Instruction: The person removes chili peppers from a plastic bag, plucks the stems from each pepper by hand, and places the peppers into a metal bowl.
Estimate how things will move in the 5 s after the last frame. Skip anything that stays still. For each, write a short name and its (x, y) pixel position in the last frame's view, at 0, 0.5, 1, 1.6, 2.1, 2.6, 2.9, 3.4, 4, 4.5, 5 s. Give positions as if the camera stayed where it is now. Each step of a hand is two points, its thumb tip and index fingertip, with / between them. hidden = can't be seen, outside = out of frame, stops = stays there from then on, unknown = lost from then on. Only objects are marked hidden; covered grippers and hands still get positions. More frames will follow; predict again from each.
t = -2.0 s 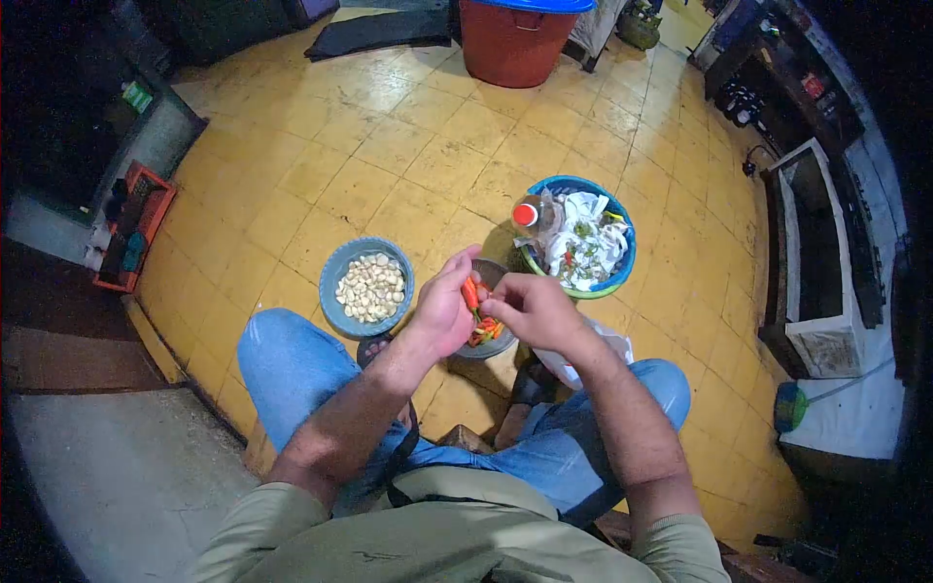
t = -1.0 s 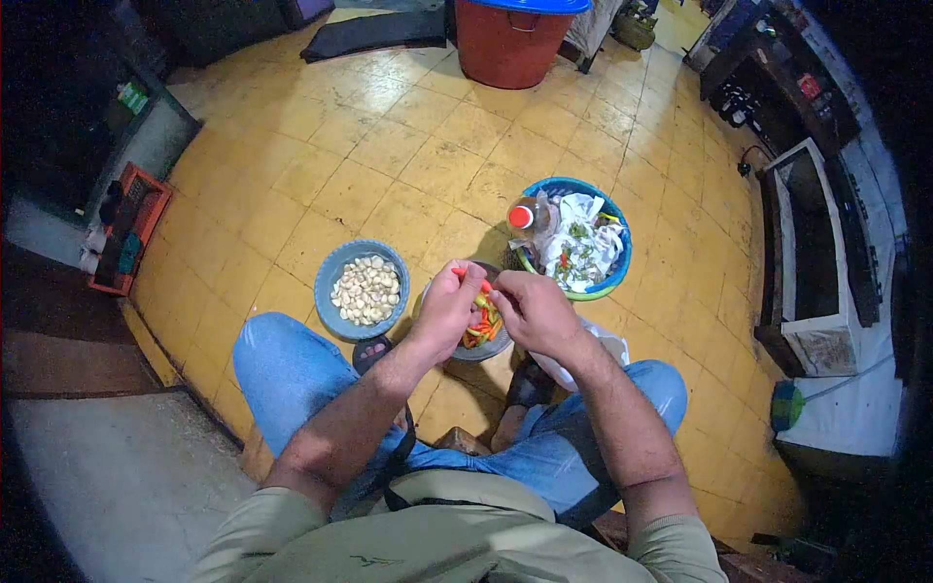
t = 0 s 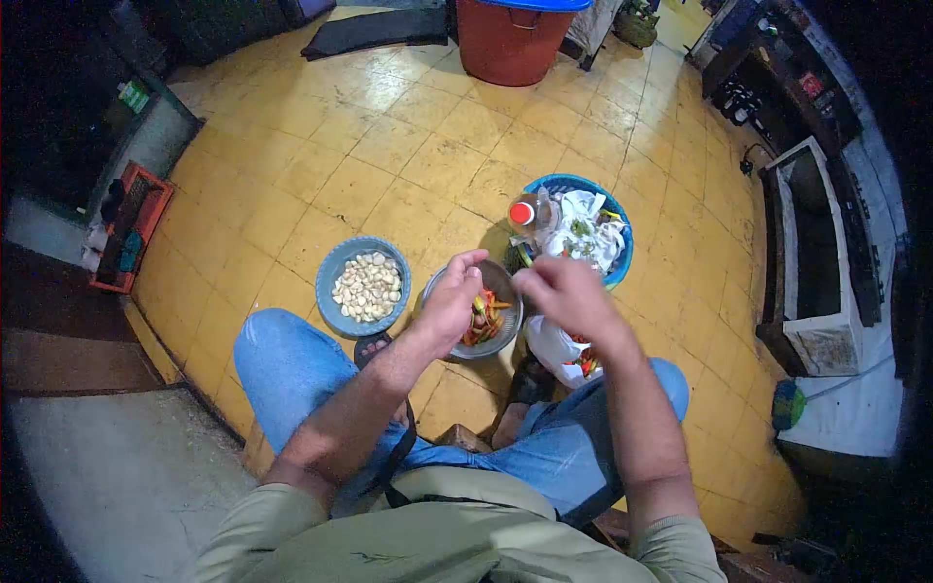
handful of red and orange chili peppers: (480, 303) (477, 291) (478, 302) (474, 299) (470, 285) (482, 273) (483, 281) (482, 282) hidden hidden hidden
left hand: (478, 272)/(488, 259) (478, 272)/(473, 241) (476, 270)/(479, 247) (462, 261)/(474, 259) (445, 252)/(464, 239) (476, 267)/(485, 267) (476, 277)/(488, 287) (476, 276)/(476, 282) (529, 318)/(531, 311) (473, 271)/(478, 273) (472, 269)/(478, 272)
right hand: (522, 281)/(533, 286) (488, 296)/(501, 297) (499, 305)/(501, 299) (560, 253)/(566, 252) (475, 292)/(485, 296) (489, 284)/(499, 294) (487, 306)/(494, 303) (571, 257)/(568, 251) (647, 332)/(637, 335) (557, 345)/(557, 346) (570, 345)/(571, 343)

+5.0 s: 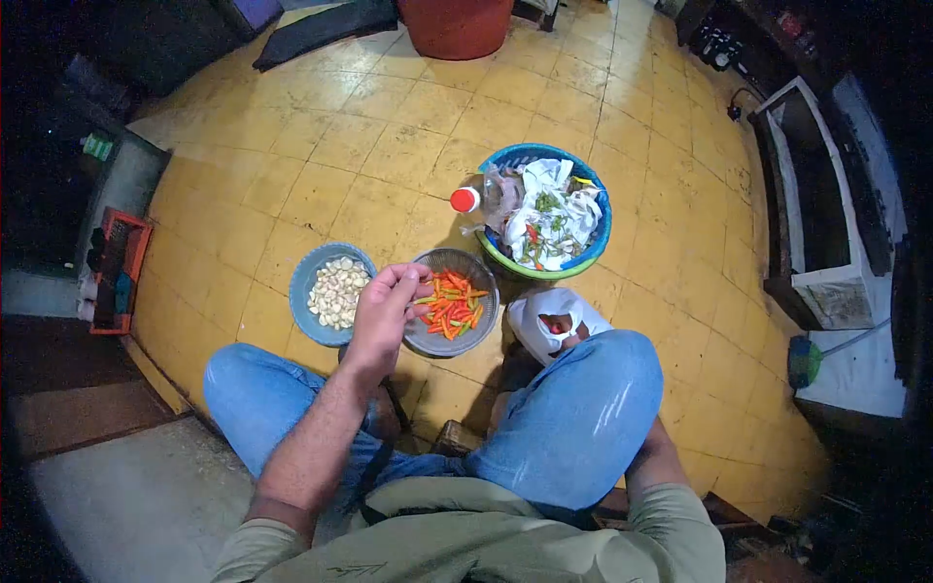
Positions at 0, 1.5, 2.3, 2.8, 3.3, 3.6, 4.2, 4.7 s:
handful of red, orange and yellow chili peppers: hidden (402, 295) (332, 274) (324, 278) (400, 322) (420, 332) (417, 331) (428, 335)
yellow-orange chili pepper: hidden hidden hidden hidden (433, 277) (436, 294) (430, 283) (445, 292)
left hand: (412, 273)/(423, 273) (385, 258)/(422, 253) (307, 250)/(319, 242) (280, 253)/(306, 254) (363, 263)/(401, 289) (412, 282)/(431, 287) (411, 283)/(421, 284) (424, 293)/(435, 289)
right hand: (559, 326)/(560, 323) (403, 322)/(378, 276) (447, 304)/(457, 296) (456, 311)/(459, 305) (468, 278)/(473, 272) (463, 281)/(468, 277) (450, 272)/(454, 265) (458, 274)/(457, 277)

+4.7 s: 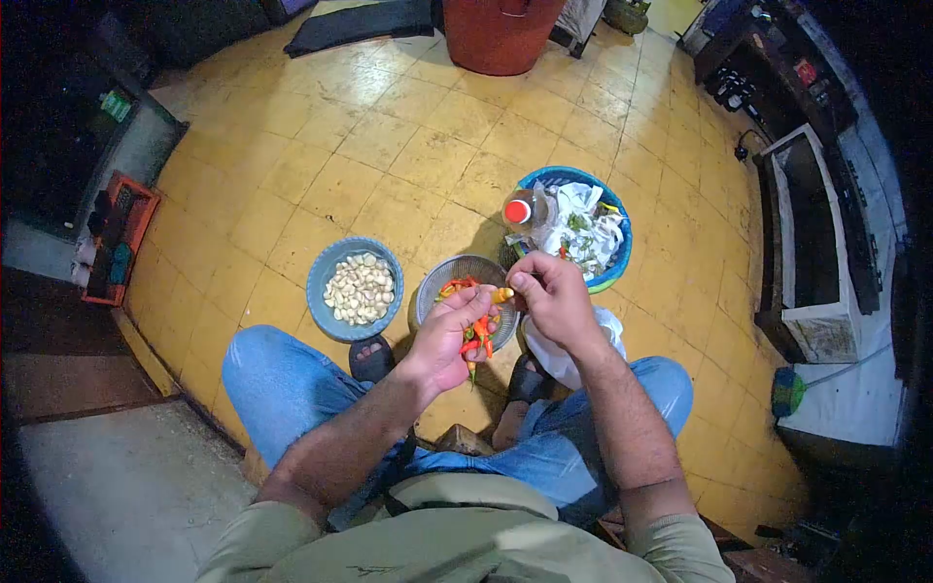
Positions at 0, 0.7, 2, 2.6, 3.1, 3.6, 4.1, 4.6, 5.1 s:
left hand: (482, 292)/(490, 290) (463, 285)/(479, 284) (459, 289)/(473, 290) (461, 281)/(476, 292) (459, 283)/(479, 295) (458, 286)/(475, 286) (467, 283)/(491, 285) (457, 281)/(478, 287) (446, 279)/(479, 286)
right hand: (514, 279)/(512, 281) (484, 306)/(489, 299) (498, 294)/(493, 280) (494, 291)/(505, 292) (555, 253)/(546, 242) (471, 322)/(470, 307) (498, 283)/(505, 283) (601, 227)/(600, 205) (498, 282)/(495, 268)

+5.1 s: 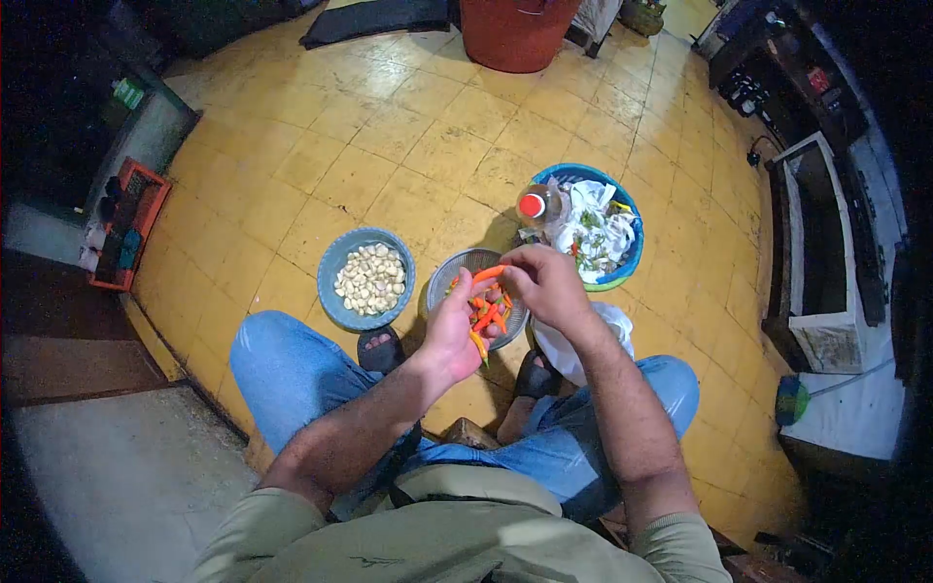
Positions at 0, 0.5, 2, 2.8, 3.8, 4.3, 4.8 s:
left hand: (459, 270)/(492, 278) (460, 276)/(492, 278) (485, 280)/(502, 281) (471, 277)/(495, 283) (485, 279)/(494, 282) (456, 274)/(490, 276) (458, 278)/(494, 281)
right hand: (511, 274)/(508, 260) (483, 306)/(492, 299) (506, 263)/(513, 258) (502, 306)/(493, 289) (543, 255)/(546, 251) (498, 315)/(491, 295) (491, 313)/(492, 304)

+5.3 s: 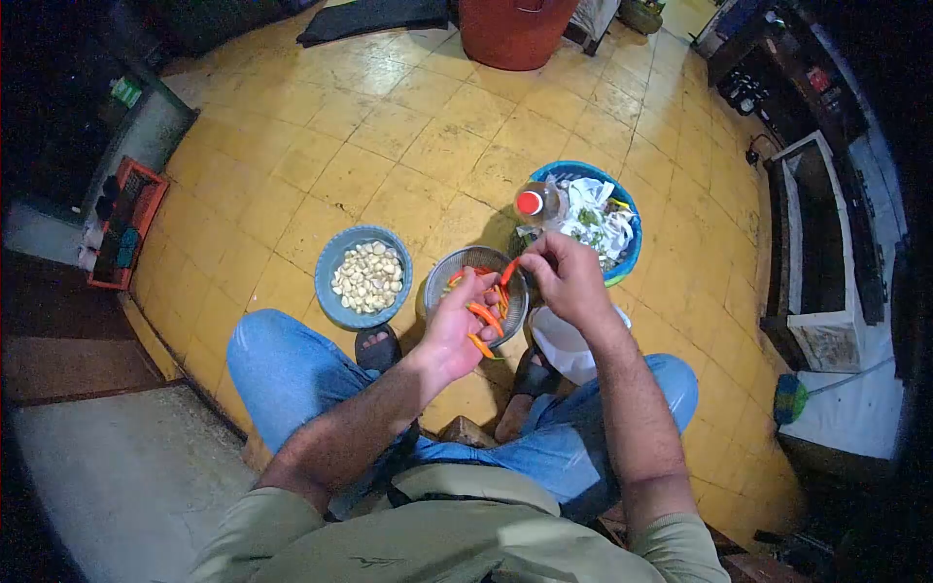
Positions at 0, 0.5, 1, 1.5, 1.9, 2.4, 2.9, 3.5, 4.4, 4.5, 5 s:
handful of red, orange and yellow chili peppers: (483, 324) (488, 332) (485, 330) (479, 342) (487, 349) (479, 338) (473, 327) (461, 304) (482, 287) (483, 287) hidden
left hand: (463, 270)/(492, 277) (483, 282)/(498, 285) (473, 280)/(493, 289) (462, 269)/(494, 287) (491, 281)/(496, 288) (504, 297)/(505, 292) (460, 257)/(481, 265) (420, 241)/(440, 238) (490, 285)/(484, 280) (490, 288)/(484, 279) (498, 294)/(494, 281)
right hand: (521, 263)/(529, 262) (506, 280)/(515, 276) (588, 223)/(594, 215) (475, 318)/(477, 306) (507, 265)/(516, 268) (511, 273)/(519, 276) (605, 222)/(609, 213) (470, 318)/(481, 317) (534, 292)/(534, 289) (565, 266)/(560, 261) (714, 267)/(705, 259)

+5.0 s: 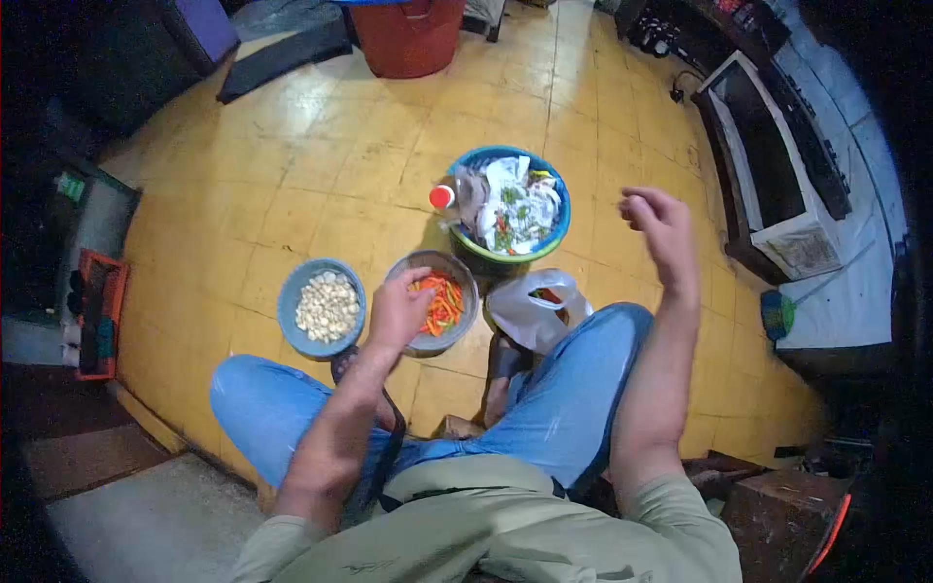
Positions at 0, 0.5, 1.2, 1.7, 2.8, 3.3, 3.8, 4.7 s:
handful of orange and green chili peppers: hidden hidden hidden hidden (402, 272) (403, 282) (402, 281) (412, 292)
left hand: (434, 288)/(428, 277) (444, 284)/(449, 280) (446, 293)/(452, 289) (444, 285)/(453, 282) (359, 250)/(387, 239) (373, 266)/(389, 251) (371, 268)/(393, 254) (380, 271)/(399, 271)
right hand: (632, 203)/(623, 198) (549, 321)/(544, 326) (542, 305)/(540, 306) (538, 298)/(536, 296) (404, 294)/(401, 242) (403, 306)/(388, 246) (409, 293)/(398, 256) (421, 282)/(423, 271)

